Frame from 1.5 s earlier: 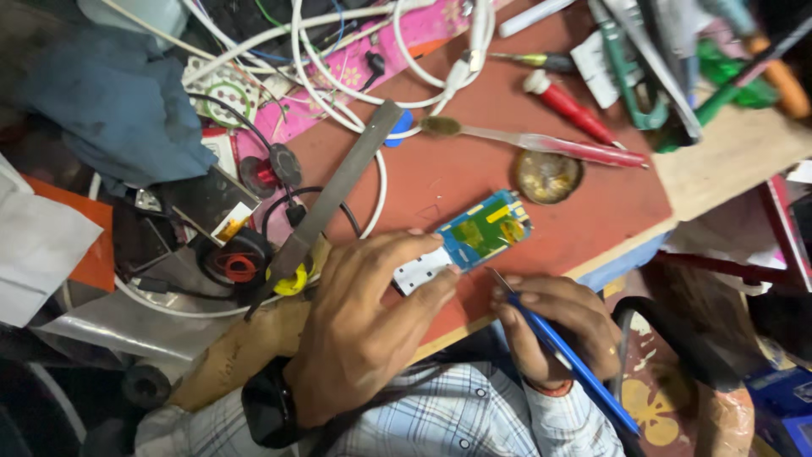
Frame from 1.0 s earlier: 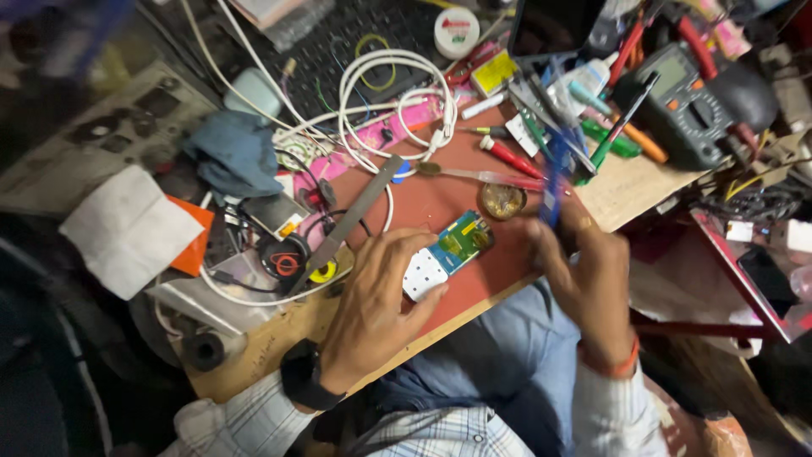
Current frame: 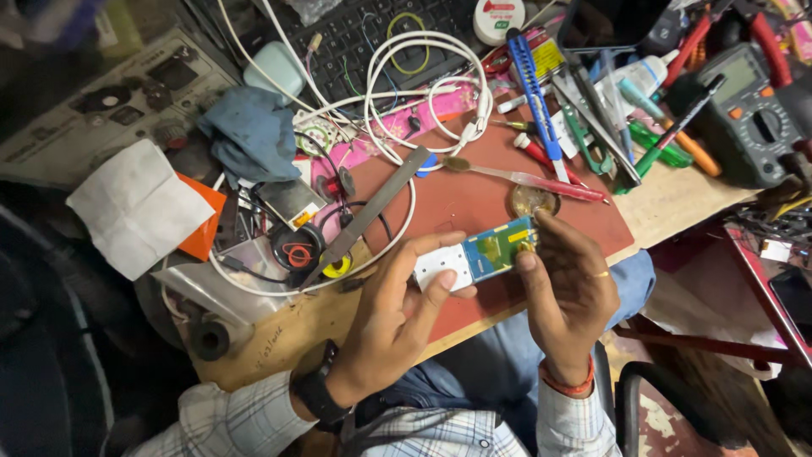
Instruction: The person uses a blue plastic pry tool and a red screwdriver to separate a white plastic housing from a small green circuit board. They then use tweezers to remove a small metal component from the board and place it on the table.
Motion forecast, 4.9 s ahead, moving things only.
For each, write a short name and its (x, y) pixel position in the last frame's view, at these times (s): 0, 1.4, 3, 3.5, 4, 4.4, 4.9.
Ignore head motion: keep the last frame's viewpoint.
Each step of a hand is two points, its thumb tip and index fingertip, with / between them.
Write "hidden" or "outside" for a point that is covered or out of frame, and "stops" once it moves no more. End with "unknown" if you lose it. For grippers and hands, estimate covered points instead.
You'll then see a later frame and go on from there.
phone circuit board with white keypad: (475, 258) (499, 223) (489, 227) (440, 234) (408, 238) (458, 254) (457, 263)
blue utility knife: (535, 102) (535, 102) (535, 102) (535, 102) (535, 102) (535, 102) (524, 89)
left hand: (448, 279)/(454, 241) (489, 231)/(480, 203) unknown
right hand: (527, 253)/(549, 216) (544, 229)/(572, 200) (509, 229)/(517, 197) unknown

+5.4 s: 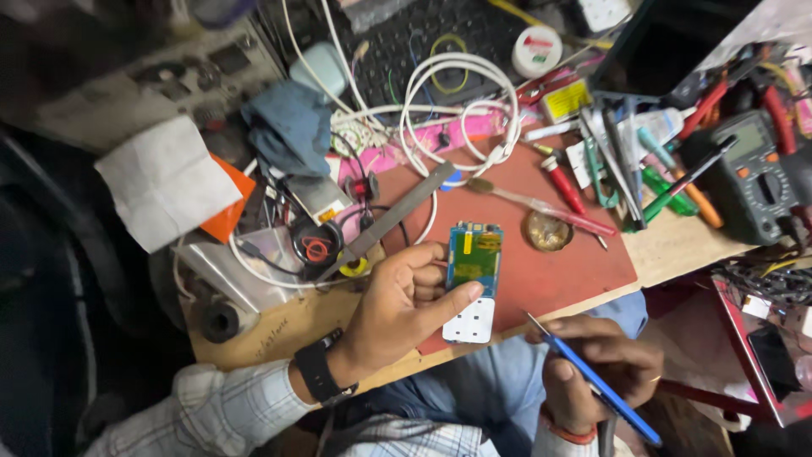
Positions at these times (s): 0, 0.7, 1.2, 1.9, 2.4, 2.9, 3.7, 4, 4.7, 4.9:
phone circuit board with white keypad: (472, 282) (476, 278) (475, 277) (476, 282) (478, 281) (481, 279) (474, 285) (474, 286) (472, 293) (462, 295)
blue utility knife: (596, 382) (554, 367) (554, 364) (550, 368) (550, 371) (555, 365) (549, 374) (550, 372) (551, 383) (563, 393)
left hand: (472, 293)/(476, 269) (473, 287)/(479, 277) (471, 286)/(478, 276) (474, 293)/(479, 282) (474, 293)/(478, 284) (477, 292)/(479, 281) (472, 299)/(478, 286) (474, 298)/(478, 287) (470, 309)/(471, 295) (462, 307)/(447, 276)
right hand: (559, 357)/(592, 341) (503, 334)/(518, 324) (502, 333)/(515, 325) (496, 341)/(511, 331) (494, 341)/(509, 333) (500, 336)/(516, 330) (496, 342)/(513, 336) (501, 343)/(516, 338) (501, 355)/(518, 350) (517, 358)/(543, 353)

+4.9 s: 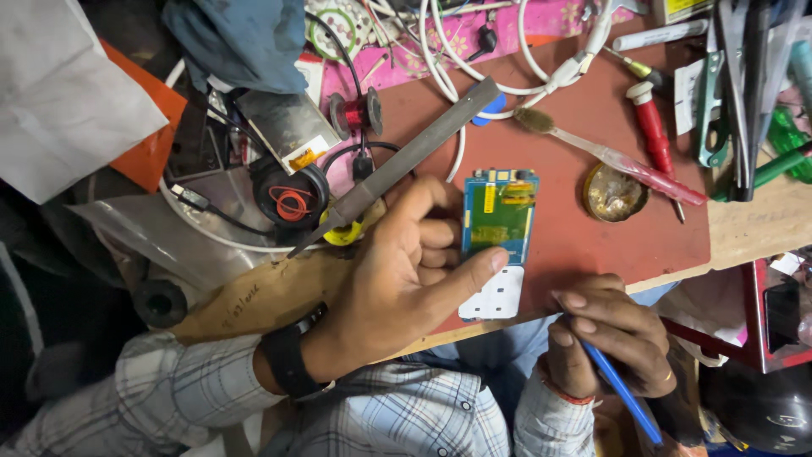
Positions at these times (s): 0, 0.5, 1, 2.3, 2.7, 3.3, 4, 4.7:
phone circuit board with white keypad: (496, 245) (479, 273) (505, 312) (496, 304) stops
blue utility knife: (610, 374) (603, 381) (623, 382) (553, 406) stops
left hand: (495, 262)/(476, 216) (474, 272)/(460, 214) (487, 322)/(470, 260) (494, 321)/(487, 306) (495, 318)/(492, 304) stops
right hand: (557, 327)/(590, 323) (575, 345)/(614, 327) (575, 313)/(616, 303) (508, 339)/(524, 340) (508, 339)/(524, 340) (515, 336)/(531, 339) (508, 342)/(525, 341) (506, 344)/(524, 344)

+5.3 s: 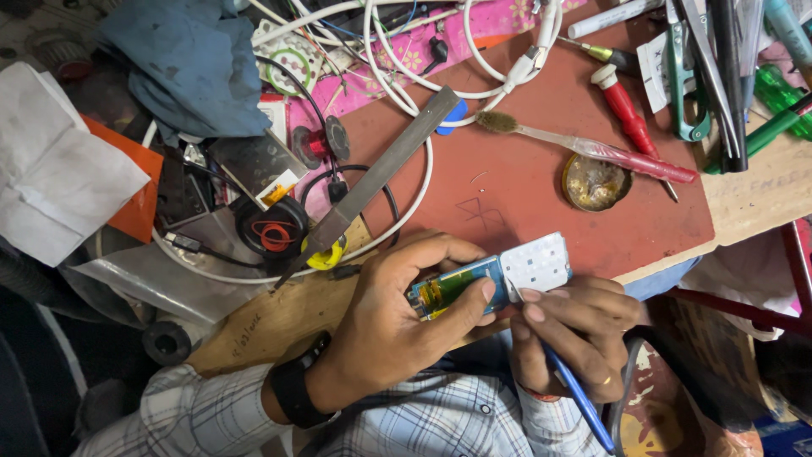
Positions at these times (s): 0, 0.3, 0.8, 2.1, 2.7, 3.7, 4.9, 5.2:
blue utility knife: (566, 376) (557, 383) (541, 373) (537, 373) (536, 371) (538, 368) (734, 363) outside
left hand: (488, 290)/(481, 274) (486, 297)/(474, 291) (481, 286)/(476, 291) (480, 292)/(472, 295) (480, 291)/(472, 292) (483, 289)/(472, 293) (475, 286)/(468, 288) (471, 287)/(466, 290)
right hand: (513, 313)/(530, 313) (503, 317)/(519, 317) (503, 317)/(523, 319) (498, 319)/(513, 324) (501, 318)/(515, 322) (502, 315)/(517, 320) (713, 285)/(756, 280) outside

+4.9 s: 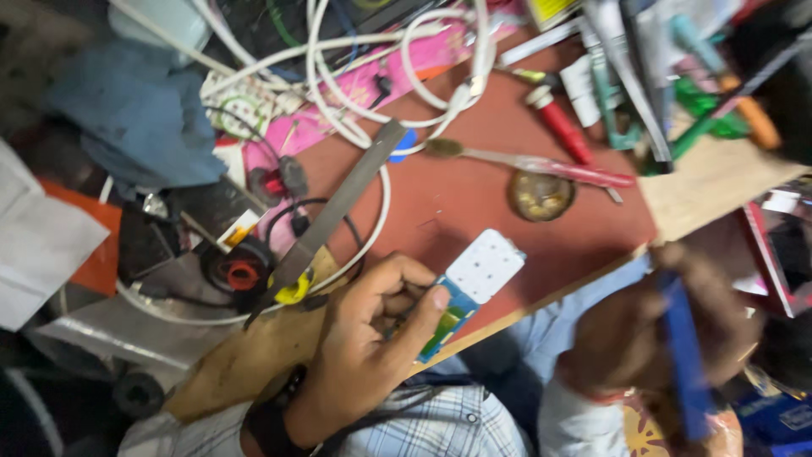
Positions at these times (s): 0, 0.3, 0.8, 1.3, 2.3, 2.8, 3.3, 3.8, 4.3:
phone circuit board with white keypad: (462, 293) (458, 296) (458, 307) (461, 311) (461, 321) (463, 299) (454, 273) stops
blue utility knife: (683, 349) outside outside outside outside hidden hidden hidden hidden
red screwdriver: (566, 133) (566, 133) (566, 125) (789, 182) (692, 251) (709, 270) (537, 330) (515, 325) (511, 318)
left hand: (443, 300)/(437, 302) (440, 301)/(436, 305) (450, 311)/(443, 310) (451, 321)/(446, 319) (453, 329)/(443, 322) (454, 312)/(448, 306) (437, 284)/(430, 289) (435, 288)/(424, 295) (437, 289)/(425, 296)
right hand: (658, 276)/(697, 268) (773, 128)/outside (577, 141)/(593, 123) (712, 183)/(763, 166) (663, 243)/(735, 242) (728, 276)/(761, 255) (514, 322)/(540, 335) (494, 322)/(519, 330) (486, 322)/(512, 329)

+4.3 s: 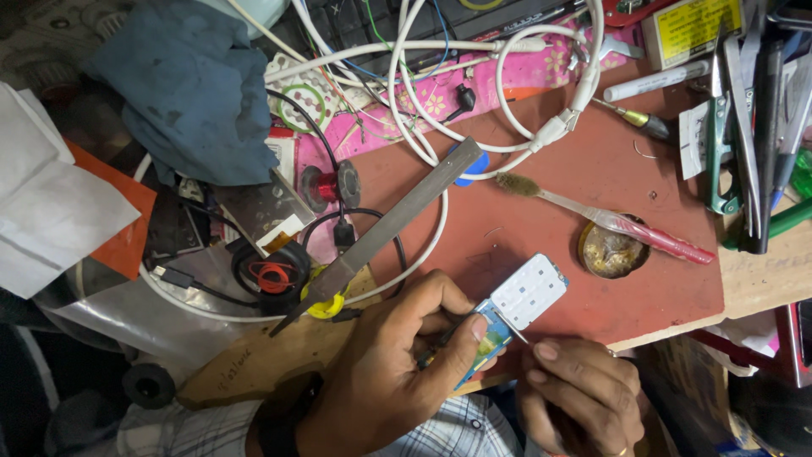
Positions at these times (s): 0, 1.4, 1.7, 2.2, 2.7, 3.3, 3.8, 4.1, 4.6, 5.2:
red screwdriver: (543, 361) (547, 363) (544, 363) (544, 364) (559, 373) (555, 363) (556, 361) (555, 366) (563, 369) (565, 367)
right hand: (515, 358)/(546, 378) (516, 365)/(545, 383) (513, 366)/(542, 382) (517, 369)/(543, 385) (545, 366)/(574, 382) (552, 364)/(577, 366) (546, 351)/(574, 363) (543, 351)/(561, 369) (530, 357)/(552, 372) (533, 353)/(554, 368)

